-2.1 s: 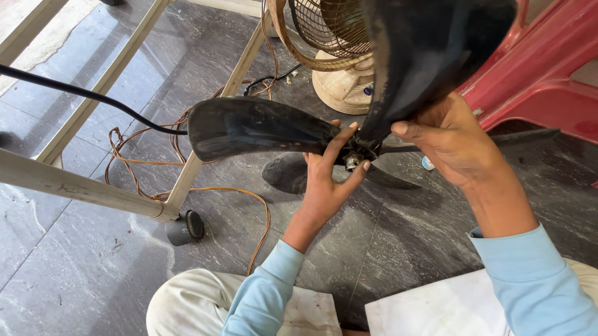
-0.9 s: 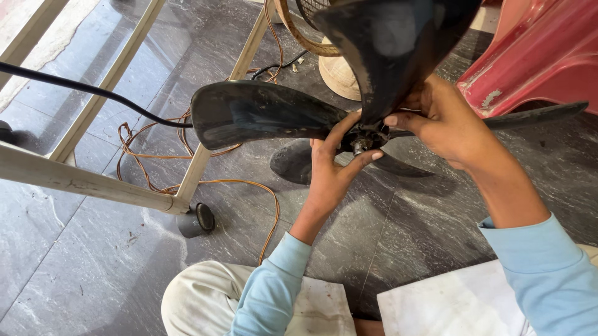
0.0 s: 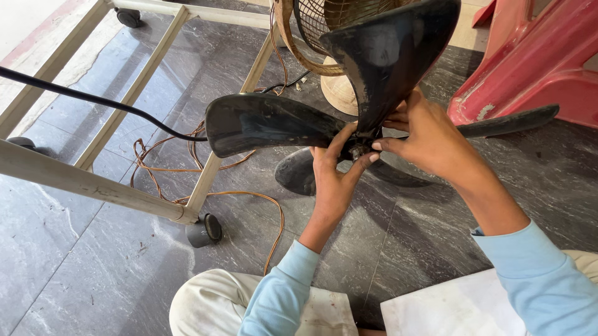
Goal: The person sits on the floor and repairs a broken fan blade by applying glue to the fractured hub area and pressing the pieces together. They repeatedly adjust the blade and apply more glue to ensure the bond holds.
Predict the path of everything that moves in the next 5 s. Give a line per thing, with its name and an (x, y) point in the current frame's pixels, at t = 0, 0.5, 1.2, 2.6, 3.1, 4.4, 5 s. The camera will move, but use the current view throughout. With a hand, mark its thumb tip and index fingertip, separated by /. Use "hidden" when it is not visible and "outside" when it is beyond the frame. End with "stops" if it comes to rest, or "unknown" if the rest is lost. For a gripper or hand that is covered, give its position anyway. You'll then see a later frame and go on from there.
left hand: (378, 156)/(354, 124) (380, 160)/(355, 121) (360, 137)/(356, 119) (373, 136)/(351, 119) stops
right hand: (374, 145)/(388, 93) (377, 144)/(388, 99) (385, 147)/(380, 124) (386, 139)/(376, 130) (388, 147)/(379, 136) (390, 143)/(382, 128) (400, 153)/(380, 134)

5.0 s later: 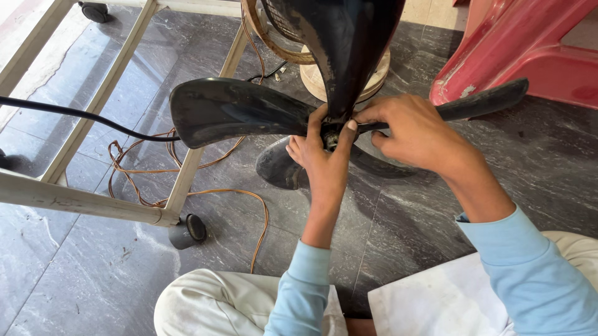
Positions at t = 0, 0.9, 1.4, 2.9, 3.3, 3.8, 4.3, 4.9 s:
black plastic fan blade assembly: (336, 132) (331, 137) (329, 144) (310, 154) (301, 163) (280, 178) (271, 185) (270, 186)
left hand: (355, 125)/(330, 107) (343, 132)/(333, 122) (332, 139)/(328, 128) (322, 154)/(318, 134) (305, 166)/(304, 137) (281, 187)/(258, 139) (277, 187)/(238, 135) (272, 185)/(254, 142)
right hand: (380, 139)/(360, 120) (366, 113)/(354, 65) (443, 104)/(426, 74) (329, 152)/(326, 135) (322, 157)/(313, 142) (295, 196)/(293, 179) (288, 202)/(277, 180) (291, 195)/(285, 188)

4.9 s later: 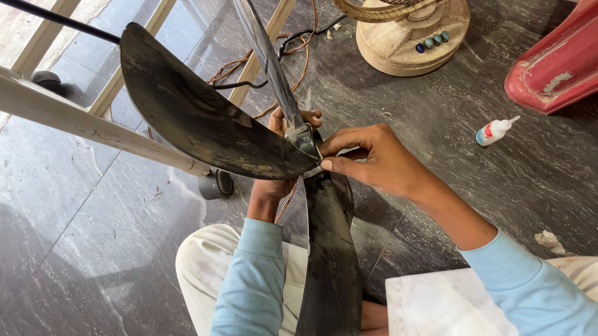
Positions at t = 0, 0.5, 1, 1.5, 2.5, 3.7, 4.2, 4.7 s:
black plastic fan blade assembly: (306, 152) (307, 150) (313, 147) (322, 140) (333, 137) (337, 118) (340, 115) (342, 112)
left hand: (310, 151)/(297, 102) (309, 150)/(298, 104) (317, 159)/(301, 96) (322, 142)/(311, 92) (331, 137)/(324, 85) (357, 114)/(320, 83) (368, 107)/(322, 81) (364, 106)/(327, 83)
right hand: (327, 166)/(322, 158) (325, 162)/(322, 159) (332, 155)/(329, 152) (344, 150)/(333, 136) (349, 143)/(342, 131) (368, 116)/(360, 105) (429, 125)/(420, 103) (370, 155)/(369, 104)

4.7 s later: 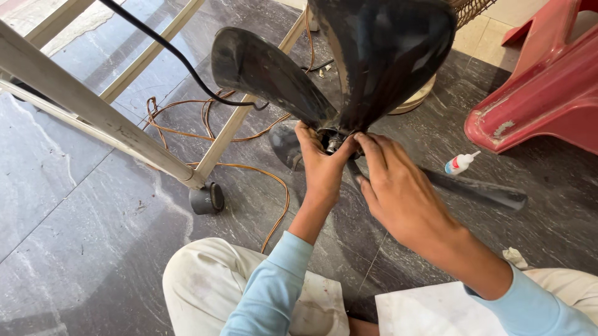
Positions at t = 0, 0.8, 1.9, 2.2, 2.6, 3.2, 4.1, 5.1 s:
small white glue bottle: (459, 164) (459, 164) (459, 164) (459, 164) (459, 164) (460, 163) (398, 188) (406, 167)
left hand: (354, 136)/(320, 114) (359, 133)/(325, 113) (357, 122)/(321, 112) (355, 125)/(316, 109) (352, 133)/(315, 118) (348, 136)/(312, 124) (355, 133)/(317, 118) (358, 129)/(318, 114)
right hand: (362, 177)/(364, 132) (367, 174)/(369, 137) (387, 169)/(383, 165) (417, 211)/(433, 210) (440, 180)/(465, 175) (446, 156)/(446, 156) (378, 200)/(381, 179) (392, 172)/(390, 174)

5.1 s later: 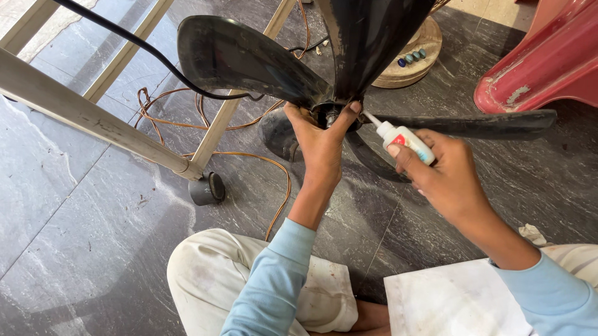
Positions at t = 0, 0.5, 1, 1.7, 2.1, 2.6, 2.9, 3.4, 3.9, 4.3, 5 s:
black plastic fan blade assembly: (335, 113) (346, 81) stops
small white glue bottle: (406, 144) (427, 85) (425, 95) (422, 101) (419, 97) (421, 97) (419, 97) (421, 102) (431, 100) (431, 100) (418, 103)
left hand: (356, 106)/(314, 93) (367, 69)/(319, 58) (371, 69)/(323, 56) stops
right hand: (394, 150)/(393, 152) (419, 90)/(413, 96) (415, 101)/(415, 103) (411, 103)/(416, 105) (411, 101)/(417, 103) (414, 100)/(419, 104) (413, 100)/(419, 103) (416, 105)/(420, 107) (425, 100)/(430, 105) (424, 100)/(429, 105) (412, 106)/(417, 109)

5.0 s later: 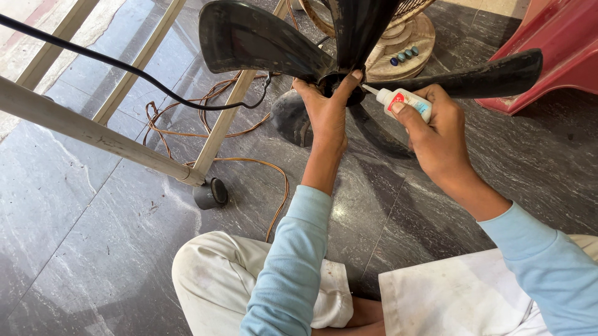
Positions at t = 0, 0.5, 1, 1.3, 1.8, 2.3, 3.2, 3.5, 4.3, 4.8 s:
right hand: (399, 107)/(405, 109) (399, 103)/(406, 107) (399, 103)/(406, 105) (400, 101)/(406, 101) (400, 100)/(408, 101) (408, 105)/(415, 103) (403, 102)/(413, 102) (394, 104)/(406, 106) (388, 101)/(399, 104) (390, 100)/(399, 103)

